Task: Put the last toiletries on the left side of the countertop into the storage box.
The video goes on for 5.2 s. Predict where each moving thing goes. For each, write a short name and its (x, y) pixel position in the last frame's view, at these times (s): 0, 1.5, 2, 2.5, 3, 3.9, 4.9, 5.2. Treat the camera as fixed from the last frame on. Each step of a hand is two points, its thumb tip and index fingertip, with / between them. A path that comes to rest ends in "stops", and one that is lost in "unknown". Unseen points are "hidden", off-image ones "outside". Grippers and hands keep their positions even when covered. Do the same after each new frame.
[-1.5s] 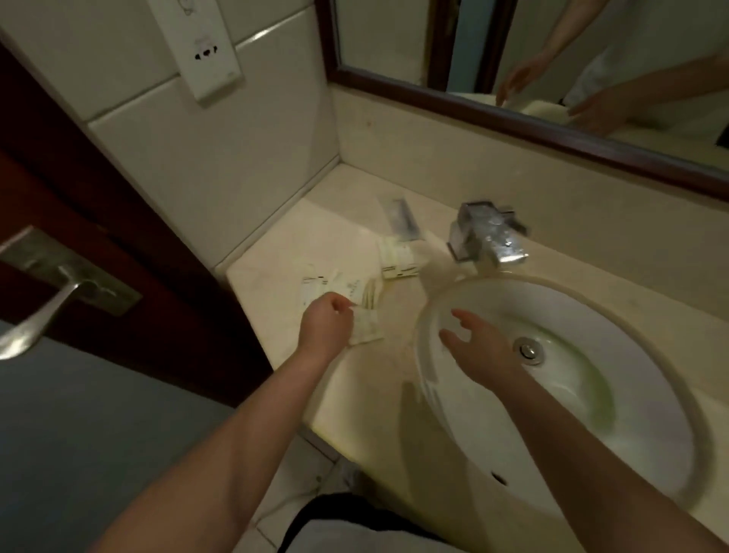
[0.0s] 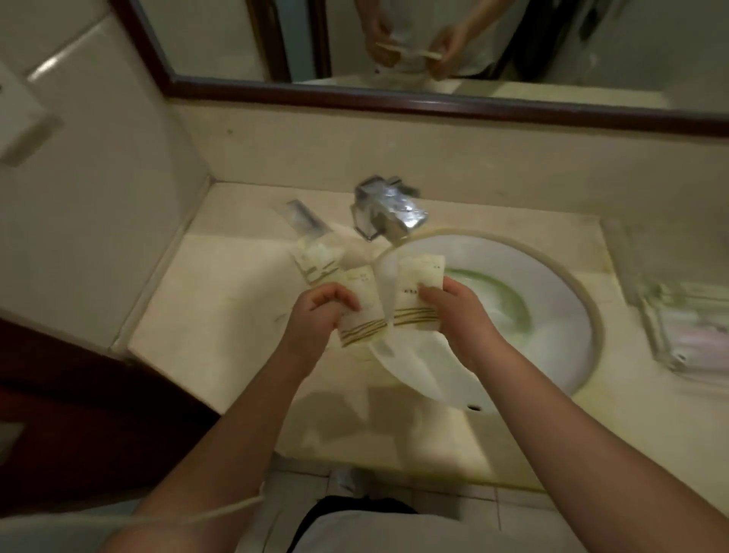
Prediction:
cream striped toiletry packet: (359, 306) (728, 335) (721, 319) (703, 321) (700, 316) hidden hidden hidden
cream striped toiletry packet: (418, 292) outside outside outside outside hidden hidden hidden
white striped toiletry packet: (316, 336) (316, 336) (316, 336) (316, 336) (316, 336) (316, 336) (297, 327) (267, 290)
pale yellow striped toiletry packet: (318, 258) (318, 258) (318, 258) (318, 258) (318, 258) (318, 258) (309, 255) (306, 269)
left hand: (341, 318)/(359, 310) (727, 316)/(710, 307) (718, 299)/(690, 287) (700, 343)/(713, 332) outside/(712, 324) (531, 343)/(518, 317) (297, 318)/(289, 311) (253, 284)/(256, 278)
right hand: (420, 291)/(408, 285) outside outside outside outside (589, 317)/(569, 301) (302, 261)/(329, 242) (304, 267)/(316, 269)

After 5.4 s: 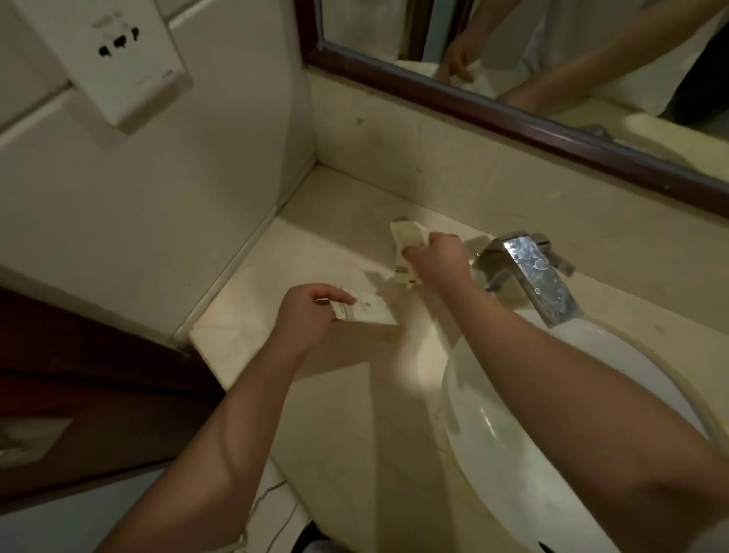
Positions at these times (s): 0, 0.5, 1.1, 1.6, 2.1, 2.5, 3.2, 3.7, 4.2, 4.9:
white striped toiletry packet: (363, 309) (369, 302) outside outside outside outside outside hidden hidden hidden
pale yellow striped toiletry packet: (408, 251) (424, 303) outside outside outside hidden hidden outside outside outside
razor in translucent wrapper: (410, 247) (424, 263) outside outside outside outside outside outside outside outside
left hand: (336, 313)/(355, 299) (325, 315)/(357, 298) (604, 501)/(660, 530) outside outside outside outside outside outside outside
right hand: (407, 251)/(417, 261) (410, 301)/(421, 301) outside outside outside outside outside outside outside outside

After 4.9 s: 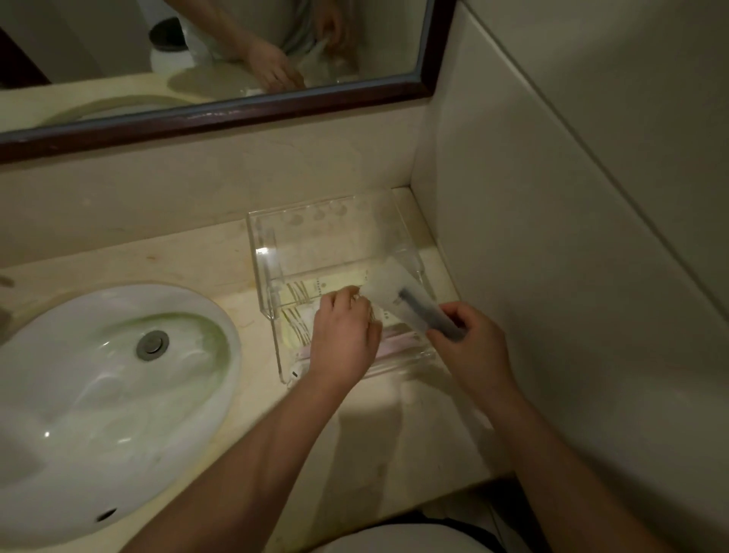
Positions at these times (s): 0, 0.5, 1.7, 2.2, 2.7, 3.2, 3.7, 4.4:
razor in translucent wrapper: (410, 300) (328, 323) (311, 296) stops
clear plastic storage box drawer: (353, 325) (353, 325) (355, 322) (348, 301) (348, 294) (347, 286) (342, 281) (338, 259)
left hand: (374, 319)/(368, 305) (319, 326)/(315, 330) (309, 353)/(285, 352) (321, 350)/(292, 330) (314, 319)/(277, 325) (318, 316)/(275, 318) (330, 336)/(256, 288) (316, 308)/(269, 292)
right hand: (432, 333)/(430, 317) (372, 303)/(378, 284) (411, 328)/(432, 319) (394, 301)/(424, 290) (366, 290)/(425, 278) (374, 282)/(419, 273) (380, 311)/(424, 257) (380, 294)/(417, 253)

